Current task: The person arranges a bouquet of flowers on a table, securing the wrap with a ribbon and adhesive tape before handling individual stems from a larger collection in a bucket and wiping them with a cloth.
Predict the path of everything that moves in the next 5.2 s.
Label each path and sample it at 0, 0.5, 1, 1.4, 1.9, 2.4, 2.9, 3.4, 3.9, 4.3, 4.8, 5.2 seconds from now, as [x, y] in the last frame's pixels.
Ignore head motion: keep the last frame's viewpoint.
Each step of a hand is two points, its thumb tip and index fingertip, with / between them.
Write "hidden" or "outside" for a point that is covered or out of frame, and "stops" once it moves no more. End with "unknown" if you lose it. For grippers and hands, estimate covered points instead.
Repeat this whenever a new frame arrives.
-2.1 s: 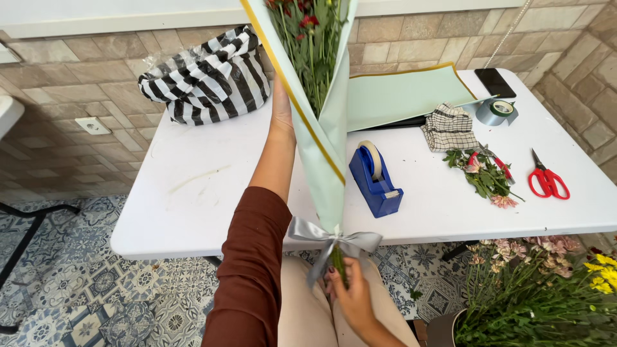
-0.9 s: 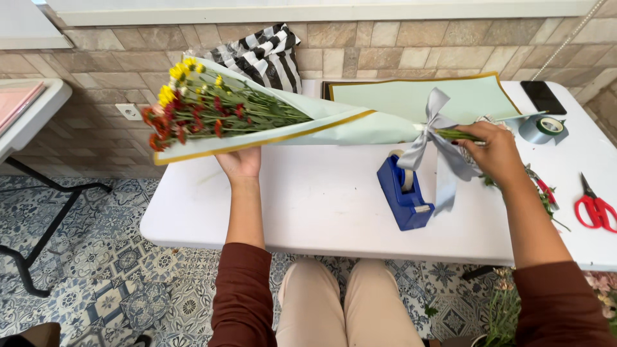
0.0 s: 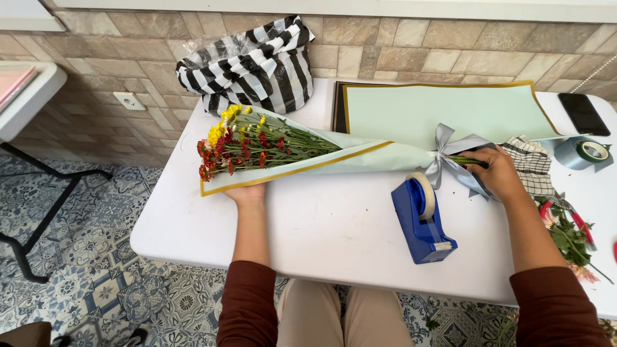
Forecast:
bouquet in mint green wrap with silver bow: [330, 152] [329, 154] [326, 153] [326, 153] [327, 154] [332, 152] [335, 151] [327, 150] [327, 143] [330, 145] [329, 139] [350, 123]
left hand: [209, 171]/[222, 151] [186, 206]/[203, 179] [228, 180]/[223, 180] [229, 185]/[222, 183] [301, 176]/[313, 164] [326, 149]/[324, 153] [321, 160]/[320, 155] [342, 192]/[328, 177] [303, 156]/[290, 158] [305, 167]/[297, 162] [269, 153]/[269, 145] [279, 124]/[285, 111]
right hand: [467, 167]/[461, 154] [465, 168]/[458, 157] [461, 167]/[457, 155] [460, 168]/[456, 156] [479, 154]/[472, 143] [415, 170]/[411, 149] [422, 159]/[421, 141] [454, 153]/[448, 134] [447, 146]/[444, 141] [389, 170]/[383, 139] [392, 162]/[388, 132] [422, 159]/[421, 126]

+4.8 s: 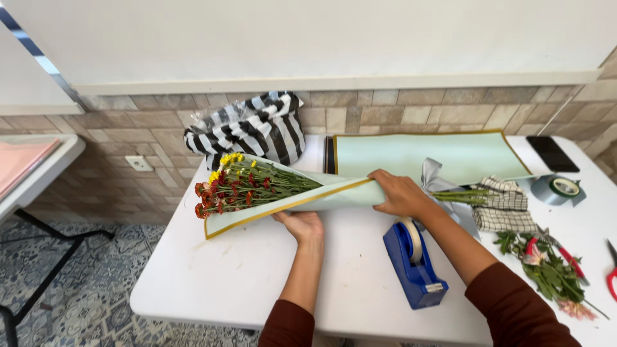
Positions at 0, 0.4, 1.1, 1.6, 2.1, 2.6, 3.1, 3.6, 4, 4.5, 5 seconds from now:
bouquet in mint green wrap with silver bow: [318, 190] [335, 176] [381, 50] [376, 41] [318, 36] [307, 32] [303, 33] [300, 31] [295, 11] stops
left hand: [264, 205]/[264, 197] [272, 179]/[277, 168] [343, 17]/[339, 3] [354, 12]/outside [302, 20]/[290, 0] [285, 23]/[281, 6] [287, 35]/[281, 20] [285, 53]/[281, 37] [281, 58]/[276, 42] [287, 62]/[278, 44] [291, 60]/[285, 45]
right hand: [377, 207]/[371, 180] [402, 203]/[398, 174] [383, 131]/[406, 109] [356, 114]/[382, 99] [310, 104]/[335, 89] [299, 96]/[321, 83] [294, 96]/[320, 80] [291, 107]/[313, 86] [285, 105]/[308, 82] [291, 103]/[307, 82] [295, 99]/[311, 78]

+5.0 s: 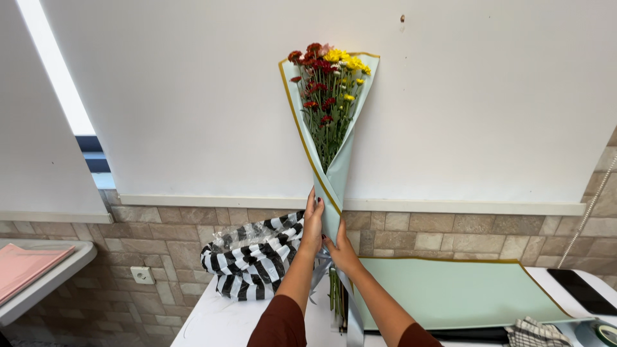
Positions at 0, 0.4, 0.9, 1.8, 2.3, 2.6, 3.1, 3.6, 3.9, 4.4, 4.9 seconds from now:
bouquet in mint green wrap with silver bow: [327, 170] [328, 169] [331, 172] [337, 187] [337, 187] [334, 181] [335, 181] [335, 182] [335, 179] [333, 176] [331, 174]
left hand: [319, 199]/[314, 185] [320, 201]/[315, 189] [315, 217]/[310, 204] outside [337, 279]/[331, 277] [335, 275]/[332, 277] [336, 271]/[329, 276] [337, 269]/[331, 266] [339, 270]/[335, 267] [336, 266]/[333, 264] [337, 283]/[326, 272]
right hand: [322, 234]/[337, 214] [323, 238]/[335, 219] [328, 247]/[344, 225] [435, 332]/[423, 323] [424, 344]/[414, 341] [414, 328]/[405, 327] [388, 308]/[381, 306] [355, 271]/[355, 260] [339, 262]/[346, 247] [337, 260]/[341, 247] [340, 268]/[348, 252]

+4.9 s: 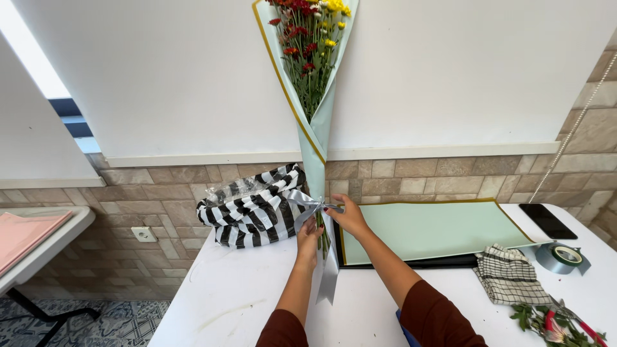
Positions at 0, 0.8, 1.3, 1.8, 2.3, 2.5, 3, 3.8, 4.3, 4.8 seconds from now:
bouquet in mint green wrap with silver bow: [311, 120] [315, 134] stops
blue tape dispenser: [405, 330] [405, 330] [441, 346] [456, 315] outside outside [616, 306] [613, 311] stops
left hand: [323, 224]/[313, 215] [398, 332]/[405, 327] outside/[417, 325] [460, 318]/[437, 299] outside/[588, 274] outside/[606, 280] outside/[591, 289] outside outside outside
right hand: [324, 210]/[333, 196] [479, 306]/[474, 297] outside outside/[475, 328] outside outside outside outside outside outside

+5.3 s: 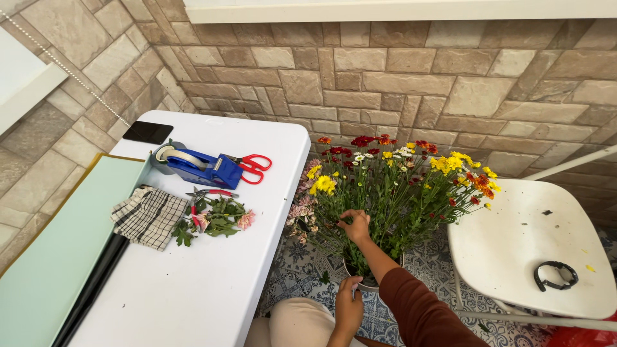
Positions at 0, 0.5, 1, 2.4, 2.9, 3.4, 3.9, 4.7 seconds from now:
checkered cloth: [149, 217] [149, 217] [149, 217] [149, 217] [149, 217] [149, 217] [140, 211] [190, 193]
long leafy stem with yellow flowers: [344, 220] [373, 216] [399, 170] [400, 136] [404, 156] [402, 161] [229, 158] [159, 186]
left hand: [356, 291]/[363, 278] [359, 290]/[365, 279] [379, 238]/[370, 219] [389, 194]/[391, 181] [396, 207]/[392, 190] [177, 227]/[162, 209] [149, 246]/[144, 224] [167, 234]/[172, 212]
right hand: [337, 222]/[342, 218] [372, 218]/[372, 216] [396, 175]/[399, 164] [394, 230]/[393, 210] [385, 234]/[387, 225] [383, 237]/[386, 227] [277, 255]/[274, 236] [238, 255]/[235, 240]

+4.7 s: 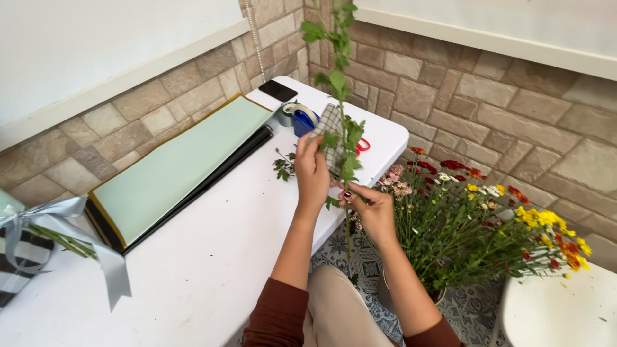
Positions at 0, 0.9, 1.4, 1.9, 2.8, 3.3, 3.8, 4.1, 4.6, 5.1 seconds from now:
checkered cloth: [331, 135] [403, 152] [393, 210] [443, 243] [455, 291] [475, 276] [501, 258] [488, 243] [443, 187] [307, 194]
long leafy stem with yellow flowers: [342, 111] [370, 102] [387, 95] [470, 129] [532, 154] [549, 150] [527, 158] [514, 147] [354, 100] [177, 245]
left hand: [315, 152]/[327, 138] [369, 135]/[375, 150] [385, 127]/[396, 138] [467, 167]/[477, 182] [520, 209]/[528, 222] [521, 207]/[532, 213] [509, 206]/[514, 220] [497, 199]/[504, 207] [355, 147]/[330, 119] [163, 259]/[147, 249]
right hand: [346, 194]/[348, 182] [392, 169]/[401, 149] [391, 224]/[401, 198] [445, 229]/[441, 218] [467, 277]/[465, 309] unknown

